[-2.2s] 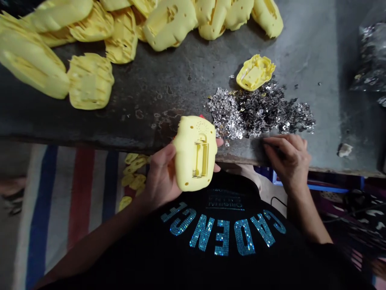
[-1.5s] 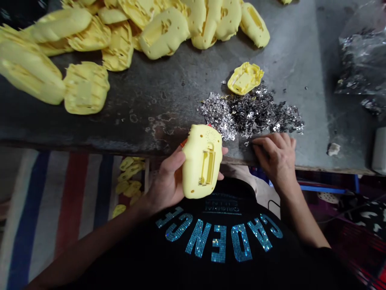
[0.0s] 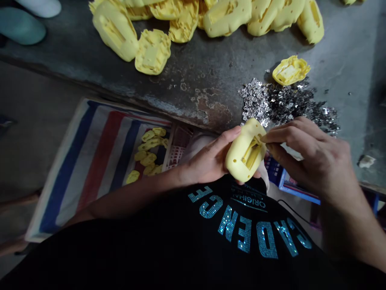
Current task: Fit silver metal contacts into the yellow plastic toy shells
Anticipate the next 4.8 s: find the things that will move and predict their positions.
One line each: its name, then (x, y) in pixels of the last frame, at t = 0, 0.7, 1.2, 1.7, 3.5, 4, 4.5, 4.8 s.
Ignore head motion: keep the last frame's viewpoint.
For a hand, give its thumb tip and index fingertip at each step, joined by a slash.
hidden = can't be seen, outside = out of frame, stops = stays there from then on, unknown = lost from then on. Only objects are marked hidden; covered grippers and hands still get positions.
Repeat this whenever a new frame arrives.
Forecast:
yellow plastic toy shell: (246, 151) (255, 143) hidden hidden hidden hidden hidden hidden
yellow plastic toy shell: (291, 71) (291, 71) (291, 71) (314, 37) (246, 145) (245, 136) (251, 142) (245, 141)
left hand: (245, 123)/(266, 139) (249, 157)/(253, 140) unknown
right hand: (268, 145)/(261, 148) (259, 142)/(276, 113) (304, 82)/(293, 69) (307, 71)/(295, 72) unknown

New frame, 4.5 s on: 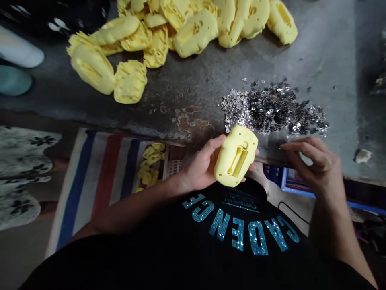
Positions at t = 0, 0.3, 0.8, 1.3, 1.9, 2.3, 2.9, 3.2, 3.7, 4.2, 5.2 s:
yellow plastic toy shell: (236, 155) (230, 155) (226, 153) (230, 153) (229, 156) (238, 160) (238, 165) (239, 166) (235, 167) (176, 197) (183, 161)
silver metal contact: hidden hidden hidden hidden (284, 138) (267, 147) (249, 157) (249, 159) (266, 160) (254, 167) (246, 167)
left hand: (230, 133)/(255, 141) (225, 135)/(247, 141) (218, 130)/(243, 137) (222, 131)/(246, 137) (220, 134)/(245, 139) (227, 135)/(255, 145) (227, 139)/(256, 143) (230, 140)/(258, 143) (228, 164)/(248, 141) (165, 175)/(192, 182) (178, 164)/(196, 161)
right hand: (285, 152)/(279, 151) (282, 150)/(276, 150) (292, 148)/(286, 143) (290, 135)/(287, 134) (292, 140)/(288, 139) (271, 153)/(271, 152) (255, 164)/(248, 162) (255, 166)/(245, 165) (266, 168)/(266, 171) (255, 172)/(257, 170) (247, 173)/(248, 176)

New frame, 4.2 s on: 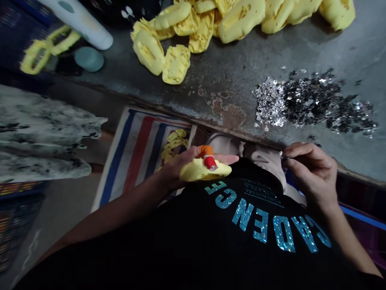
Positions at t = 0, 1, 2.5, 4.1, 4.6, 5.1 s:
yellow plastic toy shell: (204, 170) (213, 140) (259, 151) (266, 174) (260, 123) (271, 130)
silver metal contact: (282, 155) (277, 150) (287, 132) hidden hidden hidden
left hand: (200, 147)/(219, 160) (212, 139)/(223, 142) (261, 119)/(288, 138) unknown
right hand: (282, 159)/(285, 158) (276, 158)/(280, 158) (293, 145)/(285, 130) (270, 164)/(261, 161) (323, 144)/(319, 144) (320, 144)/(320, 144)

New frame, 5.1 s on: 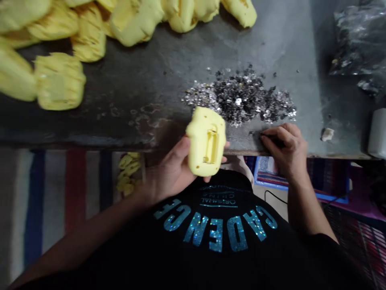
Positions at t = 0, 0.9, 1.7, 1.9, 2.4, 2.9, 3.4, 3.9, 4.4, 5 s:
yellow plastic toy shell: (206, 142) (208, 154) (217, 160) (216, 160) (215, 161) (217, 161) (217, 162) (216, 161) (216, 163) (208, 163)
silver metal contact: (259, 134) (225, 158) (226, 150) (225, 153) (222, 152) (224, 152) (224, 154) (222, 153) hidden hidden
left hand: (187, 133)/(220, 131) (185, 148)/(226, 140) (194, 146)/(234, 141) (195, 148)/(233, 141) (195, 149)/(233, 141) (198, 151)/(233, 143) (198, 152)/(233, 142) (195, 149)/(232, 142) (208, 174)/(221, 141) (200, 189)/(207, 161)
right hand: (263, 137)/(263, 137) (233, 159)/(220, 163) (233, 154)/(227, 158) (230, 156)/(225, 158) (228, 158)/(224, 162) (230, 159)/(225, 162) (231, 159)/(224, 162) (229, 158)/(222, 157) (224, 161)/(224, 135) (210, 165)/(209, 138)

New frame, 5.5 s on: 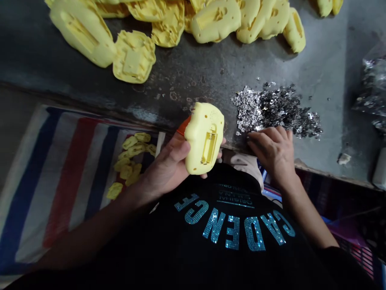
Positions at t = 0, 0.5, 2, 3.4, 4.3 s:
yellow plastic toy shell: (204, 139) (217, 137) (243, 157) (248, 160) (253, 161)
left hand: (191, 139)/(207, 115) (208, 135)/(219, 122) (238, 141)/(253, 146) (248, 146)/(252, 142) (257, 163)/(252, 137)
right hand: (250, 140)/(248, 137) (250, 143)/(246, 139) (262, 156)/(262, 156) (264, 149)/(268, 155) (256, 156)/(256, 129)

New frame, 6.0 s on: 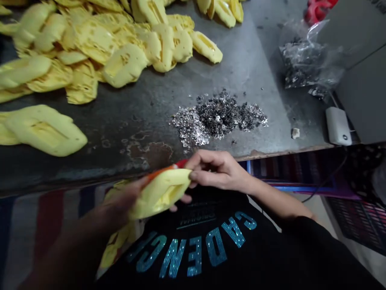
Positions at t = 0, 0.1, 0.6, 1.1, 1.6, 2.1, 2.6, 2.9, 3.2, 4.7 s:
yellow plastic toy shell: (162, 193) (180, 187) (185, 161) (190, 161) (196, 163) (196, 164) (197, 166) (196, 166) (196, 167) (196, 170)
right hand: (182, 183)/(184, 178) (210, 177)/(206, 172) (259, 130)/(259, 121) (261, 140)/(258, 140) (250, 138)/(249, 140) (265, 136)/(264, 137) (255, 135)/(253, 134) (251, 135)/(252, 139) (262, 131)/(260, 132) (261, 136)/(258, 132)

